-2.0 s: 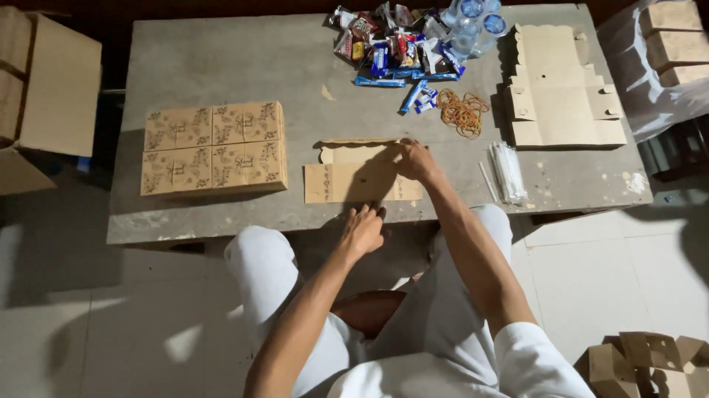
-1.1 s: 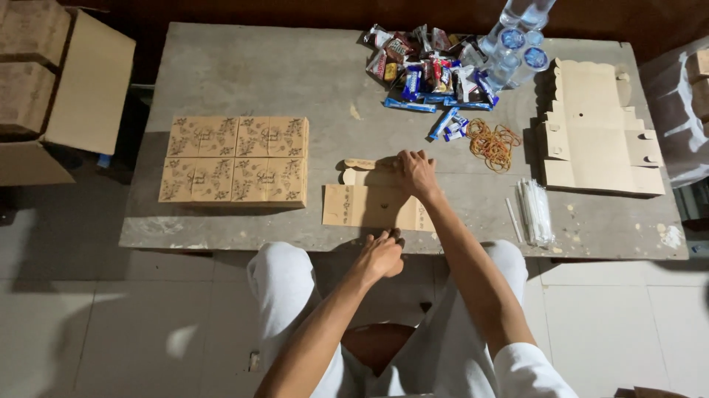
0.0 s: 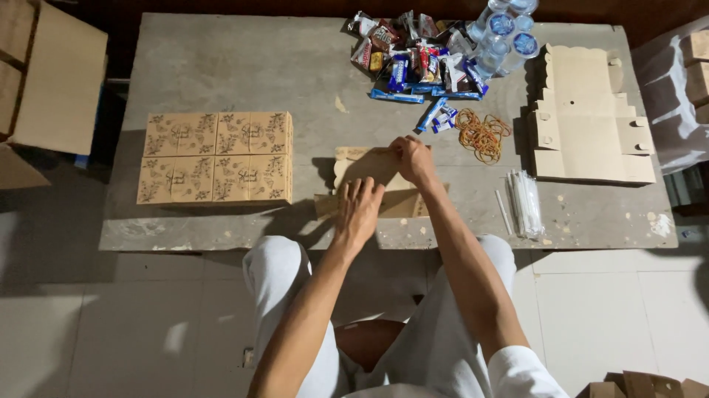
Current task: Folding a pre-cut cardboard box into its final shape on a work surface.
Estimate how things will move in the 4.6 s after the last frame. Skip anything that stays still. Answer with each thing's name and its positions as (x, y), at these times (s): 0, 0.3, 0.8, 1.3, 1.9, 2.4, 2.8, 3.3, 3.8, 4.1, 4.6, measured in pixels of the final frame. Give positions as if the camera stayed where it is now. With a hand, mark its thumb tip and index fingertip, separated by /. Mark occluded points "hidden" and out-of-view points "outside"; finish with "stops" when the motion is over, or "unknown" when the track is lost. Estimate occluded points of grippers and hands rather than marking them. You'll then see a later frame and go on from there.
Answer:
brown pre-cut cardboard box blank: (379, 188) (379, 191) (382, 201) (385, 210) (381, 213) (381, 209) stops
left hand: (374, 200)/(378, 192) (377, 230)/(384, 225) (375, 242)/(382, 237) (378, 245)/(373, 232) (376, 255)/(377, 246) (377, 246)/(380, 225) (374, 220)/(376, 209) (368, 229)/(370, 198) (369, 206)/(367, 196) (364, 206)/(367, 178) (362, 203)/(367, 175)
right hand: (398, 154)/(392, 148) (404, 146)/(398, 141) (405, 144)/(399, 142) (404, 172)/(400, 171) (393, 210)/(393, 202) (384, 213)/(381, 200) (376, 214)/(378, 202) (374, 208)/(371, 185) (372, 196)/(371, 179) stops

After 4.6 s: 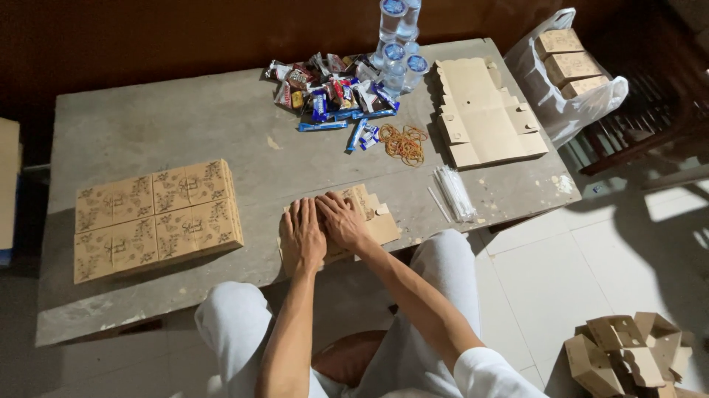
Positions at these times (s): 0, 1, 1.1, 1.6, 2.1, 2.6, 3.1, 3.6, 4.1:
left hand: (315, 227)/(312, 201) (319, 217)/(309, 200) (321, 217)/(310, 200) (369, 202)/(359, 190) (350, 203)/(340, 192) (321, 214)/(309, 200) (321, 218)/(306, 203) (316, 223)/(296, 206) (325, 230)/(302, 212)
right hand: (325, 217)/(314, 200) (344, 208)/(360, 182) (344, 208)/(359, 184) (351, 219)/(355, 188) (347, 211)/(360, 182) stops

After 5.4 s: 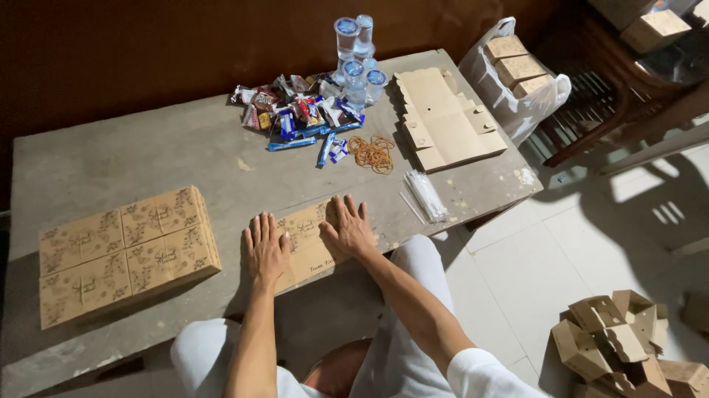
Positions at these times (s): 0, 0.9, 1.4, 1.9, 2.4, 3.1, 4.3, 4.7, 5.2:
brown pre-cut cardboard box blank: (310, 243) (312, 244) (310, 244) (309, 245) (313, 242) (315, 243) (311, 243) (306, 245) (300, 230)
left hand: (287, 234)/(272, 216) (275, 247)/(273, 217) (289, 236)/(272, 216) (288, 234)/(272, 216) (299, 232)/(289, 213) (305, 233)/(291, 218) (302, 258)/(289, 238) (316, 284)/(319, 267) (319, 270)/(313, 259)
right hand: (319, 223)/(335, 195) (272, 239)/(272, 216) (301, 231)/(301, 208) (323, 224)/(326, 200) (322, 224)/(329, 199) (324, 225)/(329, 200) (321, 246)/(322, 205) (324, 212)/(326, 184) (347, 227)/(356, 216)

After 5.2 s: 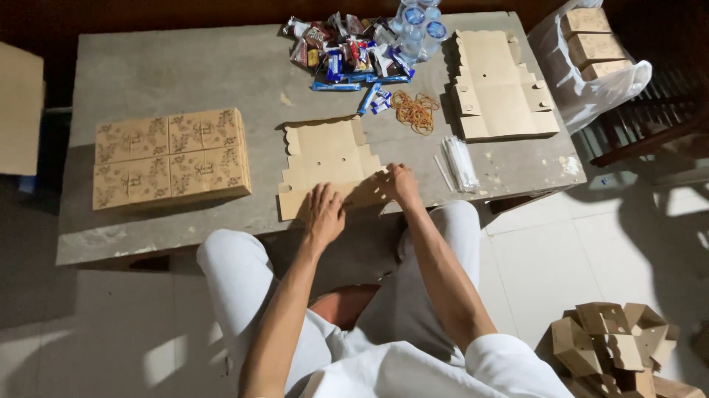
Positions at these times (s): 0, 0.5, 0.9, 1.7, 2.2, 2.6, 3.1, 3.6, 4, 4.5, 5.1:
left hand: (343, 211)/(339, 200) (341, 209)/(333, 188) (334, 204)/(336, 204) (351, 240)/(364, 210) (356, 225)/(359, 207) (352, 221)/(359, 207) (345, 228)/(352, 211) (347, 227)/(343, 221) (357, 223)/(347, 196) (348, 218)/(353, 204) (341, 224)/(358, 202)
right hand: (376, 177)/(386, 170) (379, 188)/(386, 186) (389, 175)/(390, 185) (381, 198)/(383, 182) (381, 200)/(387, 188) (377, 197)/(380, 196) (378, 195)/(372, 212) (360, 207)/(358, 203) (358, 210)/(358, 208) (355, 214)/(356, 212) (355, 221)/(357, 215)

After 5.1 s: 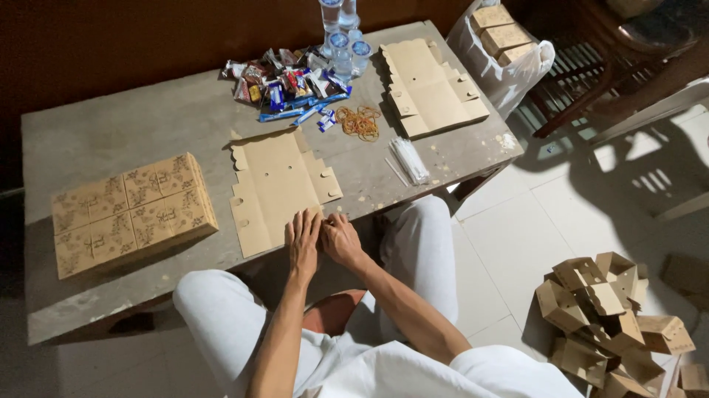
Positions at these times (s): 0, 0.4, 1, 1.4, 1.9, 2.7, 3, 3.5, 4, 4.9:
left hand: (309, 240)/(320, 215) (312, 240)/(319, 212) (313, 236)/(318, 212) (310, 238)/(319, 212) (313, 237)/(318, 211) (319, 238)/(317, 214) (311, 237)/(318, 212) (326, 225)/(320, 214) (315, 223)/(315, 200) (316, 224)/(314, 193)
right hand: (322, 234)/(323, 227) (322, 241)/(323, 238) (323, 241)/(324, 237) (322, 236)/(322, 225) (321, 226)/(320, 210) (321, 224)/(319, 206) (323, 231)/(322, 217) (330, 237)/(328, 234) (337, 193)/(342, 182) (335, 185)/(340, 178)

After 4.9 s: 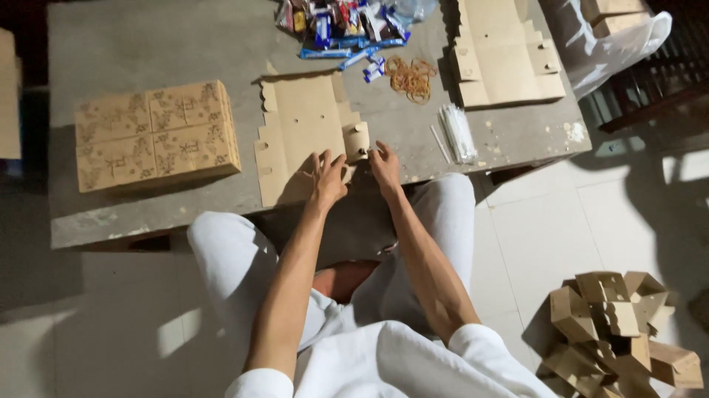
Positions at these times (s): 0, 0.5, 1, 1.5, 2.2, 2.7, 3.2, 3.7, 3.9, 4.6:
left hand: (342, 187)/(345, 153) (333, 191)/(332, 167) (339, 187)/(333, 157) (338, 187)/(331, 156) (333, 187)/(329, 156) (331, 185)/(331, 164) (333, 184)/(330, 156) (336, 183)/(329, 162) (322, 186)/(318, 157) (332, 207)/(311, 184)
right hand: (370, 148)/(376, 140) (352, 156)/(341, 153) (346, 174)/(345, 159) (345, 169)/(348, 161) (338, 153)/(341, 137) (337, 145)/(340, 130) (340, 165)/(345, 153) (343, 180)/(347, 171) (337, 176)/(333, 160) (328, 175)/(319, 164)

